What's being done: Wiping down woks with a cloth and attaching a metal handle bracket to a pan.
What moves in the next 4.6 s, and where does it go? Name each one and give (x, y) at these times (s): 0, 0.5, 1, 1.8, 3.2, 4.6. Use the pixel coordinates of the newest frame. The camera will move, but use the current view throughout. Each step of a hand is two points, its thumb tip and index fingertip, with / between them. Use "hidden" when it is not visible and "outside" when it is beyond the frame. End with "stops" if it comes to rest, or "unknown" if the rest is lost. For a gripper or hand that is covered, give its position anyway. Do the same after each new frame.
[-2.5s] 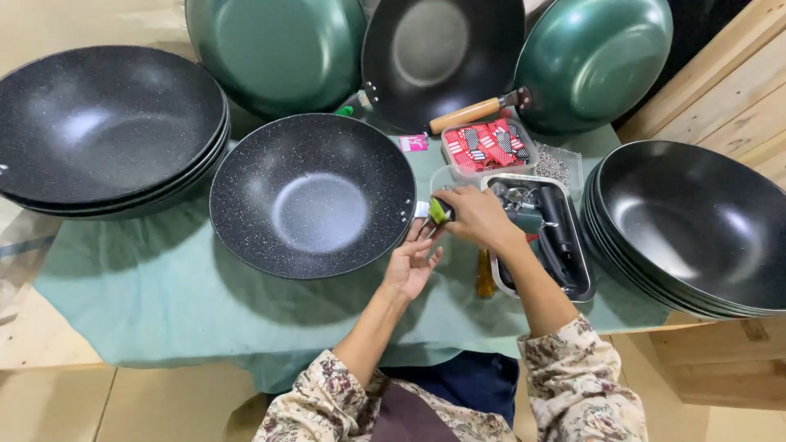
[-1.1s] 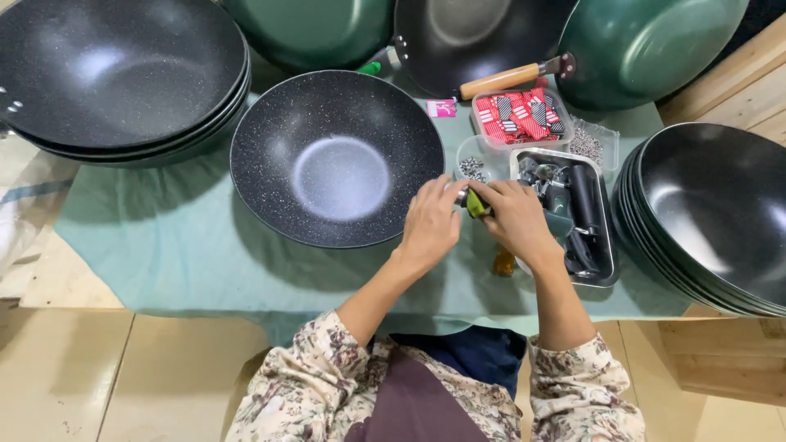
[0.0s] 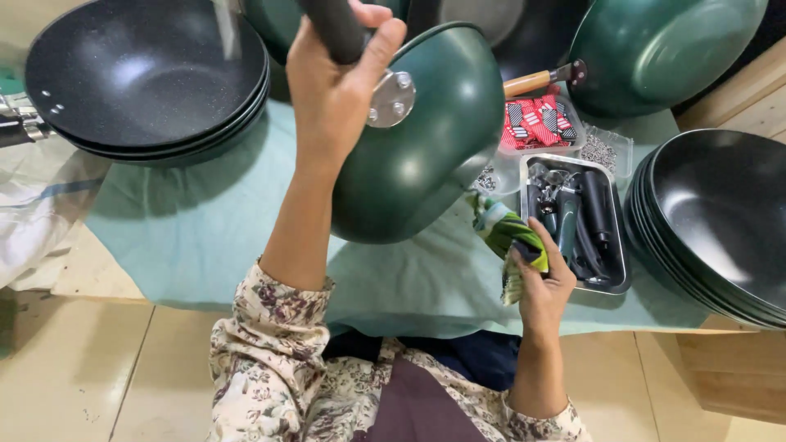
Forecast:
green wok with speckled black interior and long handle: (415, 138) (356, 139) (353, 131) (349, 144) (383, 122) (387, 123)
green patterned cloth: (511, 238) (403, 152) (353, 67) (345, 75) (423, 150) (378, 73)
left hand: (396, 32)/(375, 24) (201, 106)/(202, 112) (253, 165)/(251, 143) (252, 191)/(251, 189) (314, 190)/(316, 190) (304, 200)/(305, 198)
right hand: (514, 257)/(533, 222) (317, 240)/(326, 189) (312, 89)/(309, 54) (307, 102)/(302, 73) (373, 185)/(380, 156) (337, 119)/(328, 91)

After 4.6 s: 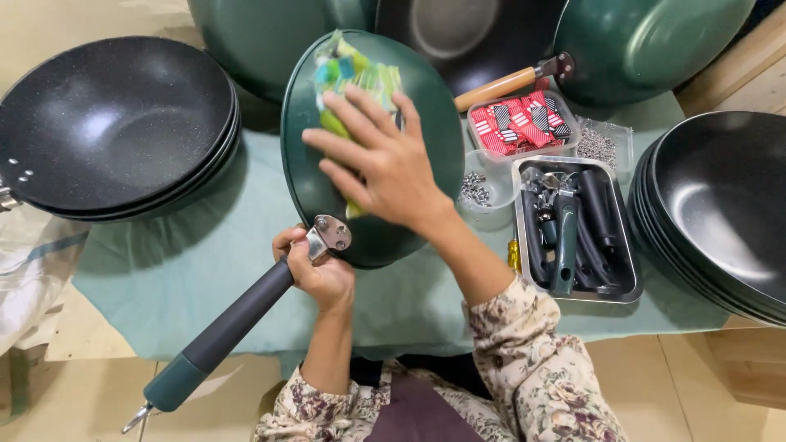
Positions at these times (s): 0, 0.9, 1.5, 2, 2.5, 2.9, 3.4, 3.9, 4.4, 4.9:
green wok with speckled black interior and long handle: (372, 150) (375, 125) (386, 120) (392, 118) (399, 101) (409, 91) (405, 91) (387, 89) stops
green patterned cloth: (354, 108) (436, 53) (473, 98) (468, 64) (426, 68) (400, 80) (447, 82) (475, 54) (464, 44) (429, 7)
left hand: (298, 241)/(298, 239) (261, 126)/(264, 110) (266, 96)/(270, 79) (285, 66)/(294, 55) (302, 15)/(315, 9) outside outside/(322, 2) (282, 19)/(286, 11) (277, 21)/(286, 21) (285, 22)/(291, 18)
right hand: (318, 161)/(304, 133) (422, 42)/(420, 18) (476, 53)/(463, 43) (449, 67)/(456, 33) (377, 110)/(382, 67) (350, 141)/(346, 106) (395, 124)/(409, 82) (479, 25)/(471, 7) (422, 61)/(438, 24) outside

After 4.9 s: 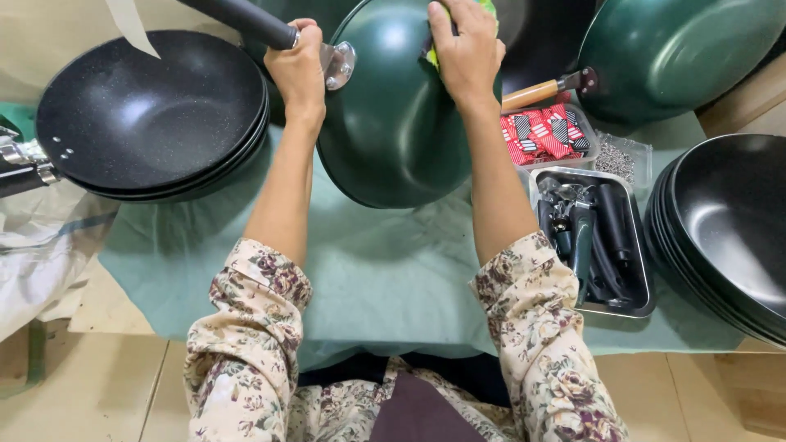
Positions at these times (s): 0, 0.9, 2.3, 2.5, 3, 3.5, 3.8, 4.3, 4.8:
green wok with speckled black interior and long handle: (403, 98) (403, 105) (429, 96) (433, 98) (427, 94) (423, 96) (419, 97) (424, 99) (414, 111)
green patterned cloth: (452, 27) (429, 189) (484, 33) (425, 34) (480, 40) (443, 110) (483, 130) (396, 37) (496, 51)
left hand: (312, 33)/(318, 30) (305, 44)/(309, 36) (339, 49)/(347, 43) (341, 52)/(345, 45) (335, 50)/(341, 45) (328, 54)/(335, 48) (324, 56)/(329, 51) (325, 63)/(329, 58) (297, 89)/(301, 82)
right hand: (435, 11)/outside (462, 171)/(474, 159) (442, 32)/outside (375, 67)/(378, 37) (429, 62)/(442, 26) (396, 151)/(405, 123) (488, 123)/(505, 106) (355, 79)/(349, 40) (499, 7)/(488, 12)

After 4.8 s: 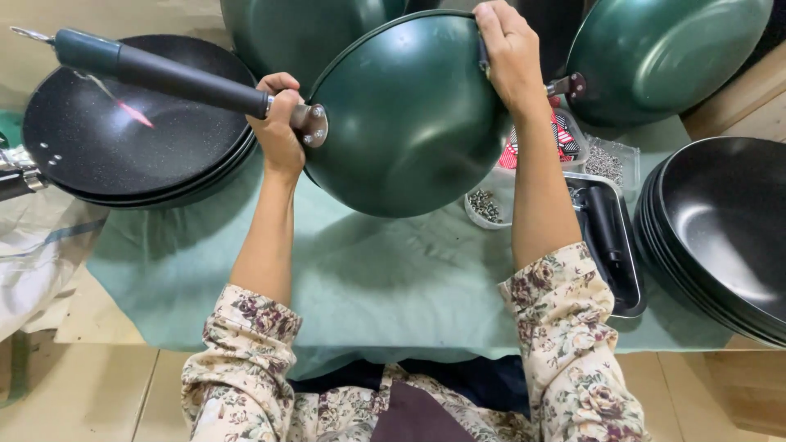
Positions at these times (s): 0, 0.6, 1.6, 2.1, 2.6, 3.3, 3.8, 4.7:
green wok with speckled black interior and long handle: (405, 115) (401, 154) (383, 194) (384, 143) (402, 140) (413, 139) stops
green patterned cloth: (484, 55) (498, 115) (468, 219) (442, 223) (438, 223) (429, 170) (373, 197) (413, 100)
left hand: (289, 95)/(293, 88) (280, 165)/(290, 144) (326, 266)/(330, 260) (326, 224)/(325, 217) (337, 213)/(336, 201) stops
right hand: (486, 13)/(476, 18) (508, 75)/(492, 88) (461, 239)/(465, 230) (439, 232)/(441, 223) (428, 239)/(434, 225) (458, 168)/(437, 160) (376, 198)/(365, 174) (418, 83)/(419, 77)

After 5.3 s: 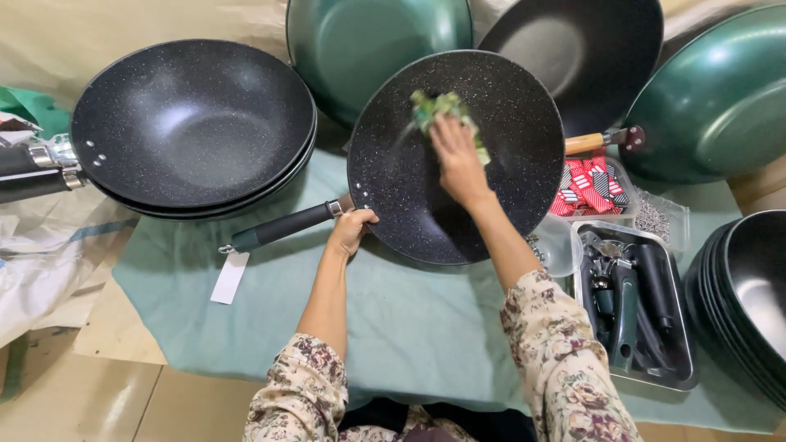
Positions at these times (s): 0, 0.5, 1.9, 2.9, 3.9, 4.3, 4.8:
green patterned cloth: (446, 122) (397, 191) (484, 186) (427, 151) (260, 229) (330, 203) (316, 201)
right hand: (448, 151)/(430, 126) (400, 221)/(382, 196) (478, 215)/(471, 193) (434, 184)/(423, 158) (264, 241)/(263, 248) (336, 209)/(328, 212) (325, 213)/(307, 212)

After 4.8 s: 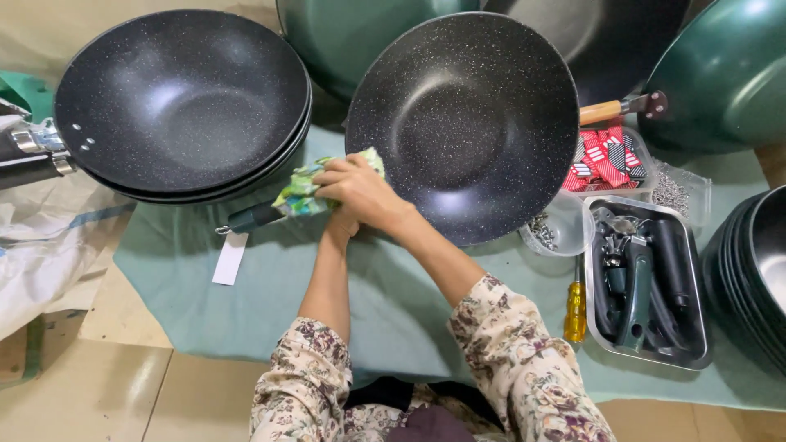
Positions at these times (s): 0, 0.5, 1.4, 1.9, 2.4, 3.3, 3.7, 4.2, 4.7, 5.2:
green patterned cloth: (322, 184) (422, 95) (407, 145) (464, 76) (479, 149) (487, 88) (407, 174) (548, 48) (406, 47) (471, 135)
right hand: (332, 197)/(314, 196) (421, 141)/(419, 101) (402, 189)/(397, 155) (457, 118)/(447, 89) (487, 181)/(470, 161) (492, 124)/(480, 101) (414, 211)/(399, 186) (546, 79)/(536, 60) (410, 95)/(393, 59) (495, 176)/(470, 151)

